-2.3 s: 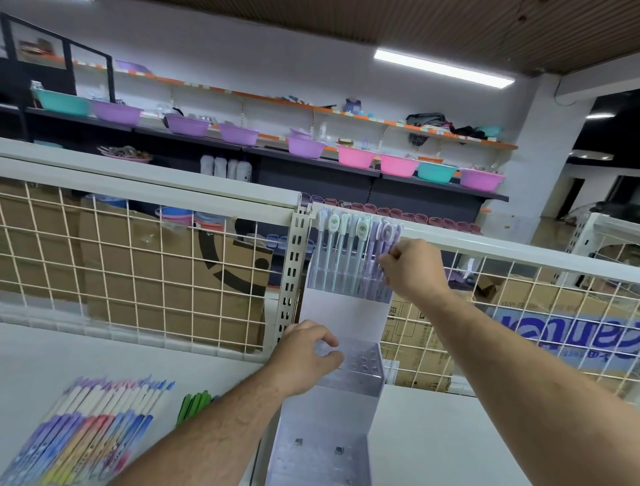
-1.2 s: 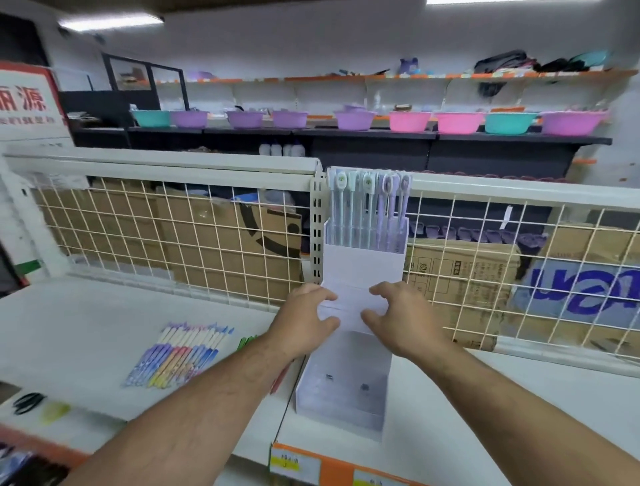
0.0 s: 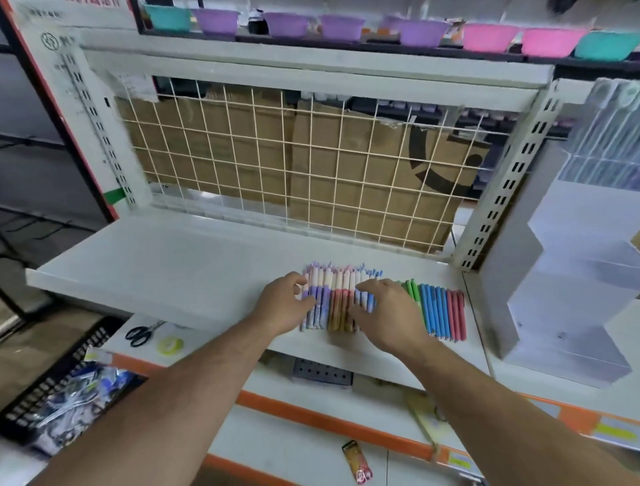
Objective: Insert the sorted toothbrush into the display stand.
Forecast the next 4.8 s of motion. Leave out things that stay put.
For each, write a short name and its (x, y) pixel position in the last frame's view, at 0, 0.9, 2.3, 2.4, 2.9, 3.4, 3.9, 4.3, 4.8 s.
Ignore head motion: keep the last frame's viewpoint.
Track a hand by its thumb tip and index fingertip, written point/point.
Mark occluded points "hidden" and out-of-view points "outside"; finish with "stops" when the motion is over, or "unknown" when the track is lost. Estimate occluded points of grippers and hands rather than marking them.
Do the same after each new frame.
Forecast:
purple and white pen-like toothbrush: hidden hidden (519, 269) (539, 266) (618, 202) (563, 209) (559, 210) (569, 212) (569, 212)
purple and white pen-like toothbrush: hidden hidden (499, 277) (521, 275) (541, 275) (533, 281) (535, 280) (547, 283) (608, 201)
purple and white pen-like toothbrush: hidden hidden (485, 278) (506, 275) (528, 276) (520, 280) (522, 281) (531, 282) (528, 281)
left hand: (312, 296)/(305, 281) (295, 293)/(293, 297) (493, 292)/(507, 301) (516, 291)/(530, 302) (542, 280)/(554, 286) (534, 285)/(547, 284) (537, 285)/(550, 285) (546, 289)/(559, 298) (539, 287)/(559, 285)
right hand: (354, 302)/(358, 282) (354, 291)/(356, 280) (497, 277)/(506, 290) (525, 271)/(532, 286) (610, 193)/(608, 200) (555, 209)/(555, 219) (553, 216)/(555, 226) (547, 283)/(557, 289) (609, 188)/(612, 198)

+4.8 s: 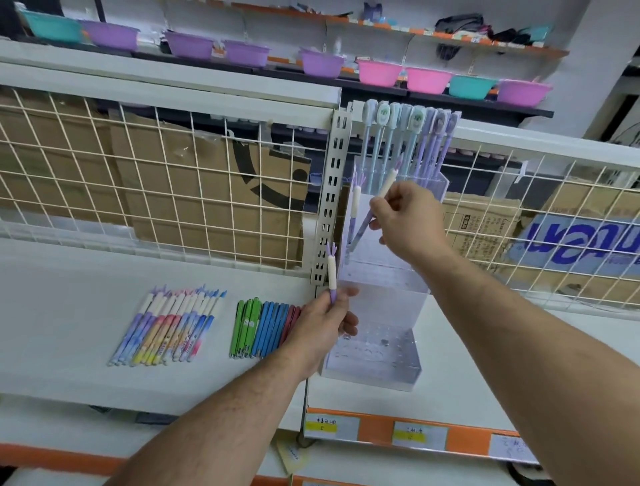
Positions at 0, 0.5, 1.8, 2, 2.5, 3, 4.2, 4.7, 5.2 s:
purple and white pen-like toothbrush: (374, 208) (357, 220) stops
purple and white pen-like toothbrush: (333, 291) (334, 291) (372, 220) (366, 224) (357, 228) (353, 229) (351, 223) stops
left hand: (343, 296)/(358, 292) (345, 294)/(360, 294) (370, 339)/(372, 334) (365, 343)/(366, 335) (366, 348)/(364, 336) (366, 351)/(364, 337) (362, 352)/(358, 337) (258, 348)/(262, 324) (135, 333)/(128, 318)
right hand: (377, 197)/(380, 207) (359, 217)/(362, 228) (381, 196)/(386, 209) (373, 199)/(378, 209) (360, 216)/(364, 226) (358, 217)/(360, 227) (367, 265)/(372, 251) (271, 313)/(281, 288) (172, 328)/(184, 307)

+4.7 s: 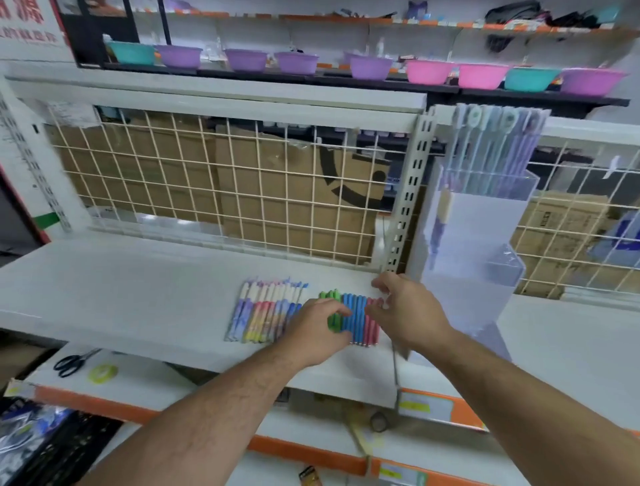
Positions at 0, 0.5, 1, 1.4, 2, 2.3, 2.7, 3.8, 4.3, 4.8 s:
purple and white pen-like toothbrush: hidden hidden hidden hidden (251, 280) (320, 285) (414, 286) (466, 198) (448, 216) (450, 216)
purple and white pen-like toothbrush: hidden hidden hidden hidden (248, 280) (315, 282) (405, 283) (426, 282) (426, 281) (434, 282)
purple and white pen-like toothbrush: hidden hidden hidden hidden (242, 278) (308, 282) (399, 283) (422, 282) stops
left hand: (351, 332)/(353, 311) (242, 315)/(232, 302) (234, 310)/(221, 311) (231, 305)/(227, 306) (245, 282)/(247, 289) (315, 291)/(320, 299) (407, 298)/(418, 295) (431, 297)/(438, 295) stops
right hand: (366, 300)/(371, 279) (278, 311)/(283, 294) (271, 301)/(277, 287) (284, 302)/(290, 292) (313, 311)/(316, 308) (329, 296)/(333, 297) (408, 286)/(420, 298) (463, 192)/(465, 203) (445, 218)/(451, 228) (450, 279)/(454, 283)

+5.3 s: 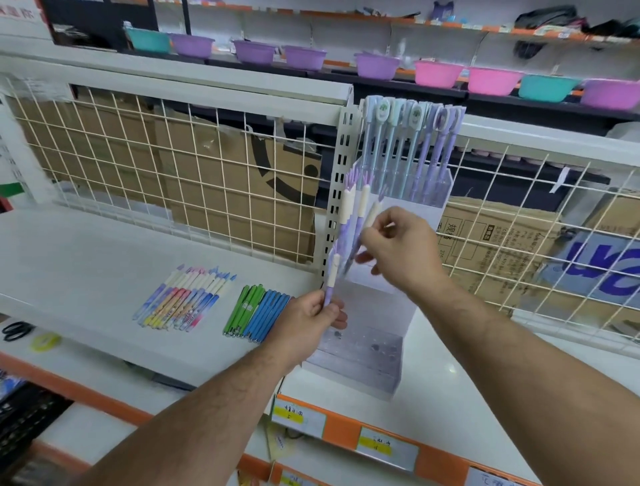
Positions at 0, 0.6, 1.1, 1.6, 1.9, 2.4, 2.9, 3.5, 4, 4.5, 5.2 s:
purple and white pen-like toothbrush: (362, 236) (359, 222) stops
purple and white pen-like toothbrush: (329, 288) (329, 287) (330, 288) (350, 263) (378, 219) (359, 228) stops
left hand: (334, 304)/(343, 304) (333, 303)/(342, 303) (334, 299)/(343, 303) (350, 330)/(354, 315) (341, 336)/(337, 319) (339, 334)/(333, 313) (338, 333)/(332, 311) (341, 333)/(333, 313) (293, 326)/(304, 310) (173, 294)/(174, 290) (153, 298)/(154, 293)
right hand: (369, 234)/(373, 239) (366, 219)/(368, 224) (366, 230)/(369, 236) (355, 259)/(360, 266) (387, 210)/(390, 219) (365, 221)/(366, 227) (362, 224)/(363, 231) (358, 260)/(362, 252) (314, 294)/(322, 277) (200, 296)/(215, 279) (198, 282)/(204, 273)

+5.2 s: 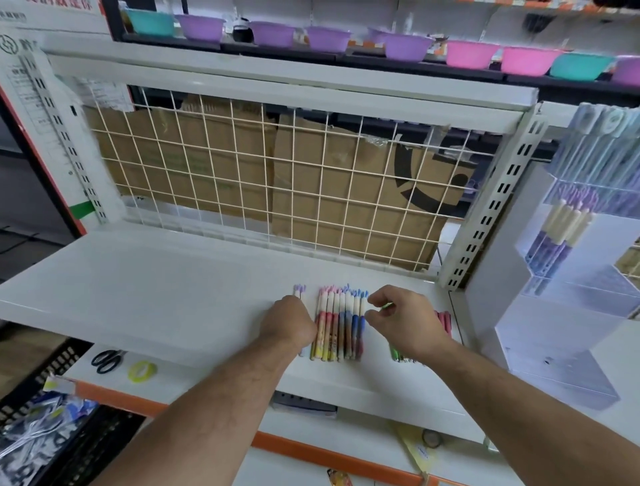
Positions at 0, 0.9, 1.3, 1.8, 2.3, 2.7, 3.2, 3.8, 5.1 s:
purple and white pen-like toothbrush: (303, 306) (393, 292) (516, 310) (616, 285) (616, 229) (581, 243) stops
purple and white pen-like toothbrush: (296, 306) (383, 291) (495, 307) (539, 310) (538, 308) (536, 307) (552, 309) (628, 244) (574, 249)
left hand: (301, 325)/(298, 320) (383, 311)/(388, 314) (495, 330)/(506, 331) (544, 325)/(566, 318) (539, 320)/(563, 316) (536, 320)/(562, 320) (542, 322)/(564, 323) (555, 361)/(550, 342) (557, 364)/(542, 345)
right hand: (371, 310)/(370, 299) (422, 324)/(420, 320) (512, 311)/(518, 316) (605, 283)/(615, 291) (610, 222)/(614, 230) (578, 244)/(583, 251) (576, 293)/(581, 298) outside (578, 282)/(587, 273)

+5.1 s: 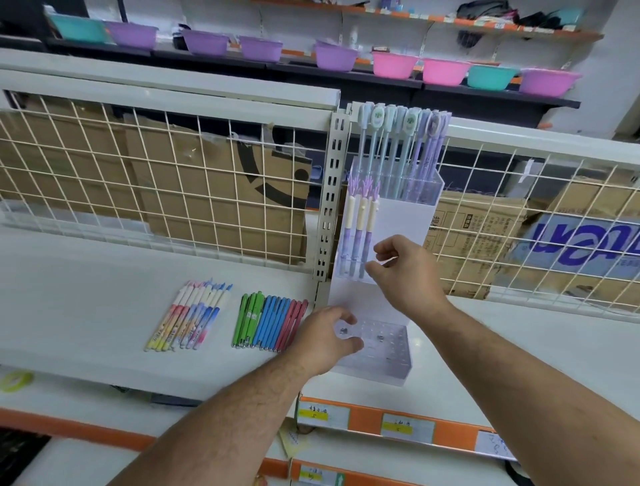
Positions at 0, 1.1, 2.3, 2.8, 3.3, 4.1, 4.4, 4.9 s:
pink and yellow pen-like toothbrush: hidden hidden (165, 306) (162, 300) (224, 285) (363, 290) (386, 270) (403, 205)
pair of pink and yellow pen-like toothbrushes: (168, 317) (168, 317) (158, 306) (152, 301) (208, 287) (349, 297) stops
left hand: (364, 338)/(356, 322) (174, 310)/(169, 301) (160, 309)/(158, 313) (156, 305)/(152, 311) (213, 289)/(209, 306) (355, 297)/(367, 307) (354, 293)/(365, 296) (353, 291)/(362, 295)
right hand: (371, 261)/(376, 253) (226, 317)/(234, 301) (216, 314)/(220, 305) (214, 313)/(217, 305) (221, 292)/(227, 292) (358, 284)/(368, 295) (384, 266)/(396, 280) (399, 204)/(402, 209)

